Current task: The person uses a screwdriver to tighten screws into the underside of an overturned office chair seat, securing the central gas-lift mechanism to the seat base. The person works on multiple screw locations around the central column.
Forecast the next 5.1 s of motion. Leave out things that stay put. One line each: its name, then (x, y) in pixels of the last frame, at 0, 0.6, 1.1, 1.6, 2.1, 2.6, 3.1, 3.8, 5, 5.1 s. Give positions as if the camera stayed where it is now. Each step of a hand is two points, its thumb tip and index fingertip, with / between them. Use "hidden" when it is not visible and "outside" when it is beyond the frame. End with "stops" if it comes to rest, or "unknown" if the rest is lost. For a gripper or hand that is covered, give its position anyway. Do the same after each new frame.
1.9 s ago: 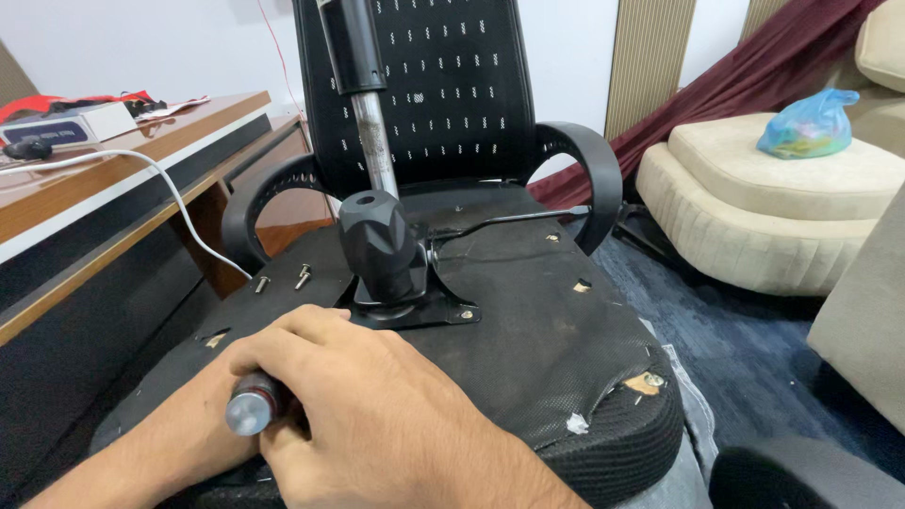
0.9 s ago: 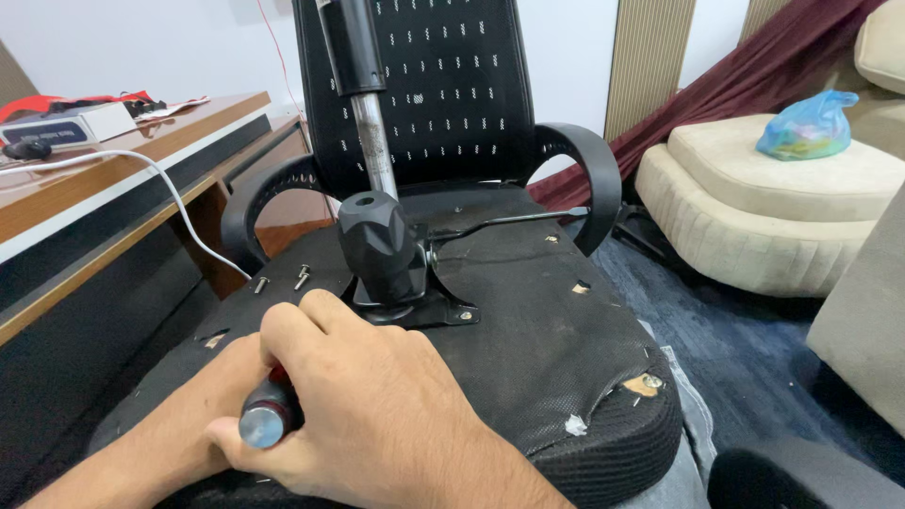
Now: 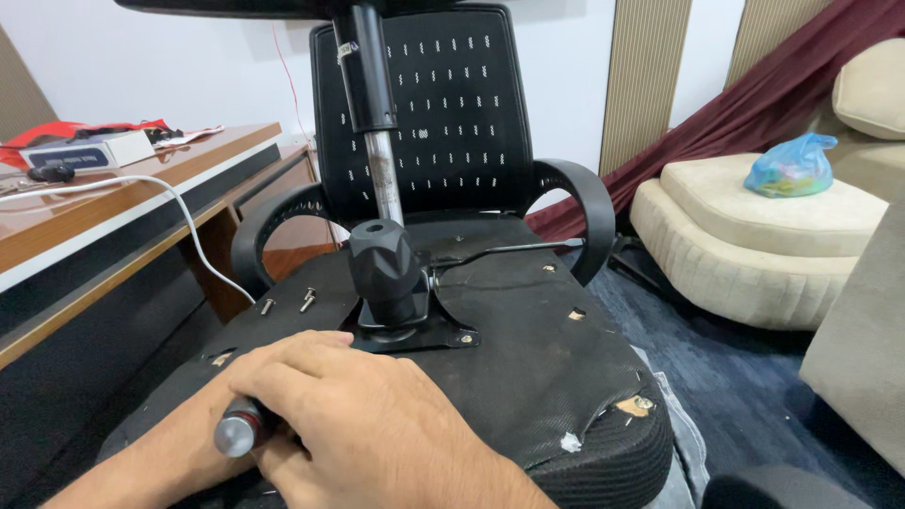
red and black screwdriver: (249, 423) (266, 424) (268, 424) (258, 429) (253, 432) (271, 431) (280, 419) (267, 421) (265, 427) (260, 423)
left hand: (329, 425)/(359, 361) (317, 425)/(322, 396) (322, 429)/(345, 375) (328, 428)/(356, 347) (314, 442)/(347, 356) (316, 437)/(345, 396) (340, 436)/(358, 408) (320, 441)/(342, 403) (312, 435)/(322, 397) (291, 439)/(294, 415)
right hand: (260, 451)/(232, 389) (244, 445)/(272, 384) (258, 444)/(279, 374) (259, 458)/(250, 386) (258, 470)/(239, 391) (267, 451)/(252, 390) (251, 443)/(298, 391) (253, 451)/(261, 386) (257, 459)/(237, 379) (268, 460)/(235, 377)

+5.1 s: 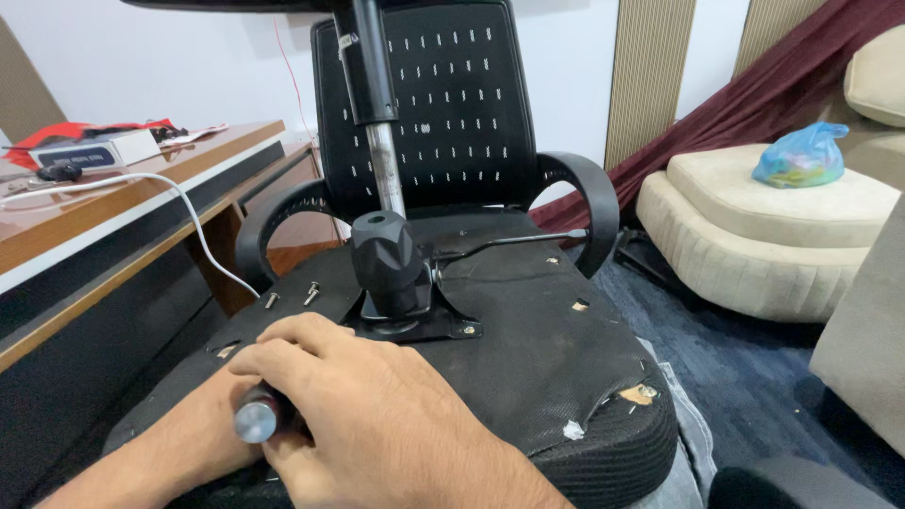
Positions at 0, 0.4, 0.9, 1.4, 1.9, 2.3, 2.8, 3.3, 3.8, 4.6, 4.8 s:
red and black screwdriver: (266, 411) (291, 398) (284, 402) (269, 415) (299, 308) (267, 354) (304, 300) (343, 273) (340, 276) (302, 226) (301, 219)
left hand: (299, 431)/(302, 407) (330, 409)/(338, 379) (326, 407)/(329, 378) (314, 428)/(342, 393) (313, 386)/(306, 405) (297, 398)/(302, 389) (330, 364)/(320, 371) (327, 352)/(325, 352) (332, 349)/(330, 338) (319, 334)/(324, 346) (323, 332)/(320, 340)
right hand: (274, 447)/(241, 366) (249, 425)/(308, 373) (246, 433)/(315, 375) (299, 431)/(263, 387) (226, 330)/(281, 292) (280, 376)/(295, 332) (255, 322)/(302, 305) (285, 281)/(327, 276) (280, 286)/(329, 282) (282, 255)/(287, 234) (289, 246)/(290, 216)

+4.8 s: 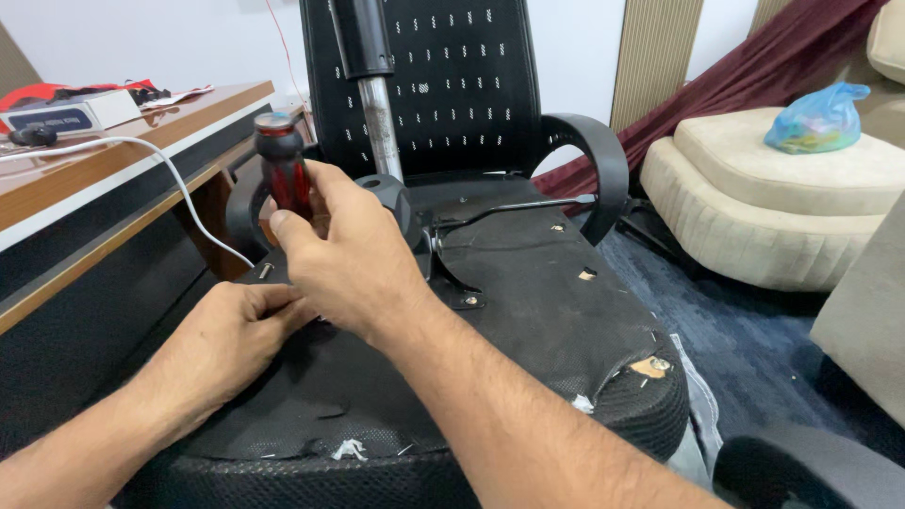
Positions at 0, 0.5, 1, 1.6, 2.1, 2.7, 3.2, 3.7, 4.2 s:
red and black screwdriver: (288, 184) (261, 199) (258, 203) (270, 206) (213, 261) (494, 240) (407, 312) (405, 313) (408, 296)
left hand: (319, 305)/(316, 313) (299, 304)/(321, 322) (302, 312)/(304, 333) (297, 320)/(306, 329) (296, 330)/(302, 318) (381, 324)/(369, 312) (409, 329)/(429, 296) (420, 318)/(440, 265) (411, 314)/(426, 284)
right hand: (277, 214)/(277, 181) (265, 237)/(278, 201) (250, 249)/(296, 234) (265, 257)/(317, 243) (228, 301)/(234, 258) (456, 258)/(469, 257) (365, 316)/(393, 295) (379, 320)/(417, 289) (387, 313)/(397, 240)

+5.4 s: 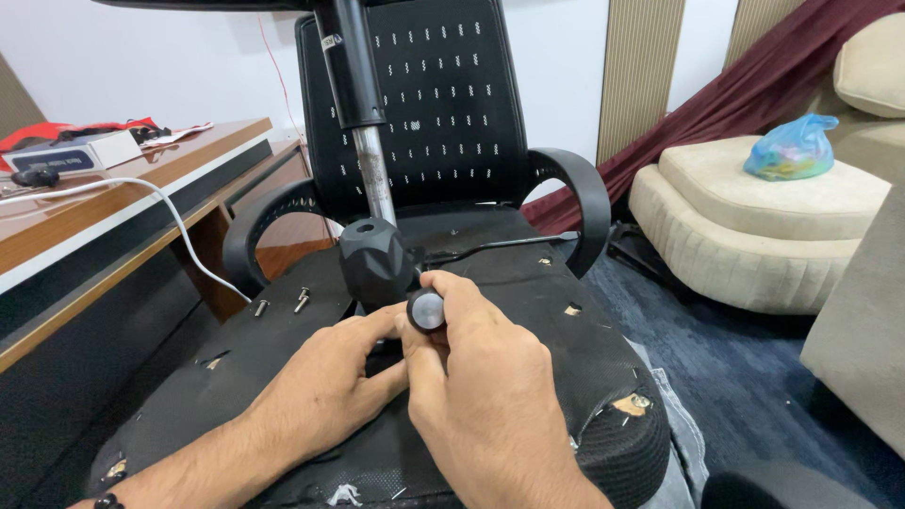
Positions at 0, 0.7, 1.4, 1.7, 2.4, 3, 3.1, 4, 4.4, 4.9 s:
red and black screwdriver: (427, 311) (416, 314) (433, 357) (425, 368) (437, 360) (420, 374) (431, 373) (413, 367) (384, 363) (401, 362)
left hand: (431, 363)/(431, 315) (416, 369)/(425, 339) (416, 375)/(445, 322) (404, 371)/(436, 318) (422, 372)/(448, 318) (407, 369)/(417, 305) (411, 370)/(416, 306) (399, 306)/(395, 355) (402, 294)/(395, 360) (407, 308)/(397, 377)
right hand: (410, 321)/(426, 288) (410, 346)/(408, 280) (399, 345)/(450, 350) (393, 377)/(417, 348) (404, 348)/(437, 352) (403, 336)/(398, 343) (412, 334)/(403, 343) (410, 316)/(403, 357) (404, 311)/(361, 373) (401, 313)/(387, 358)

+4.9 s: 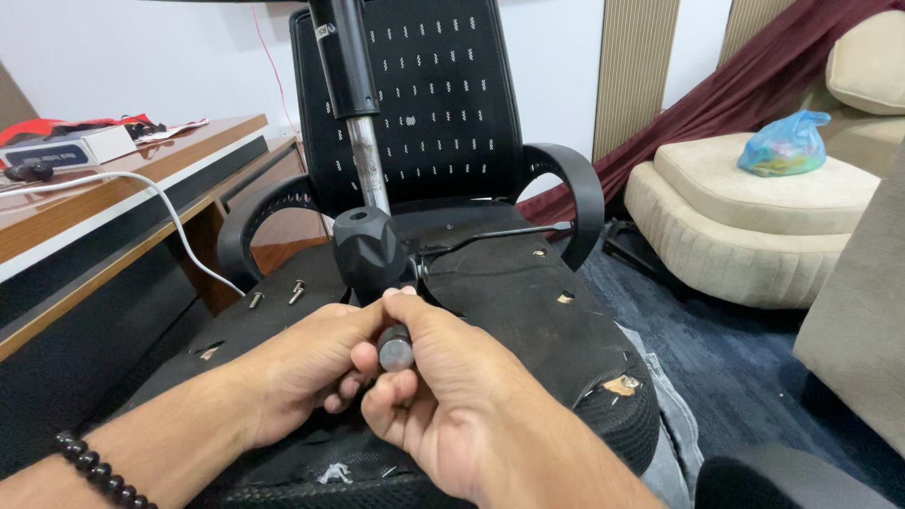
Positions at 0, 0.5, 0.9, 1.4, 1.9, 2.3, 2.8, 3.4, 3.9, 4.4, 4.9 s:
red and black screwdriver: (396, 344) (426, 343) (415, 344) (408, 342) (406, 339) (413, 348) (397, 349) (396, 347) (405, 347) (397, 358) (389, 351)
left hand: (402, 292)/(392, 359) (415, 297)/(422, 337) (421, 287)/(403, 320) (406, 296)/(397, 350) (389, 292)/(397, 358) (404, 290)/(408, 359) (393, 285)/(398, 354) (395, 286)/(395, 354) (391, 290)/(393, 354) (397, 294)/(394, 362) (396, 281)/(389, 360)
right hand: (396, 296)/(381, 340) (429, 300)/(397, 322) (427, 314)/(366, 327) (413, 302)/(407, 339) (399, 287)/(402, 342) (434, 311)/(384, 346) (394, 294)/(403, 341) (417, 314)/(389, 346) (418, 311)/(388, 345) (400, 291)/(379, 336) (412, 293)/(373, 354)

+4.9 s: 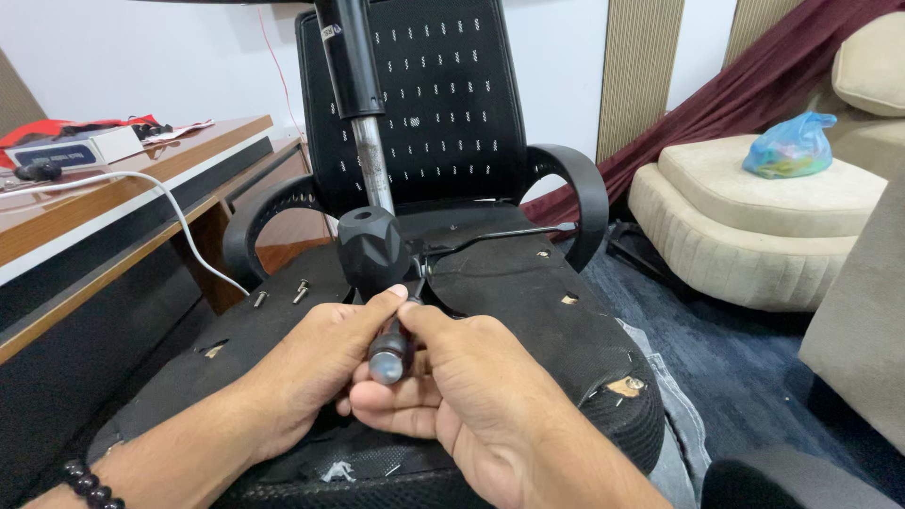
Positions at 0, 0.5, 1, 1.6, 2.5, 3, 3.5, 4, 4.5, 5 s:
red and black screwdriver: (392, 351) (400, 346) (408, 342) (424, 349) (414, 347) (442, 347) (433, 296) (482, 243) (305, 396) (321, 320)
left hand: (400, 281)/(392, 359) (401, 286)/(408, 361) (406, 299)/(403, 363) (410, 299)/(416, 361) (410, 296)/(407, 357) (400, 282)/(422, 345) (362, 289)/(368, 314) (307, 298)/(320, 325) (358, 387)/(374, 352) (359, 354)/(341, 362)
right hand: (415, 293)/(376, 353) (421, 295)/(397, 352) (405, 292)/(394, 342) (431, 327)/(386, 348) (403, 300)/(401, 345) (444, 312)/(371, 376) (466, 271)/(433, 265) (447, 216)/(456, 276) (283, 421)/(301, 345) (322, 345)/(333, 323)

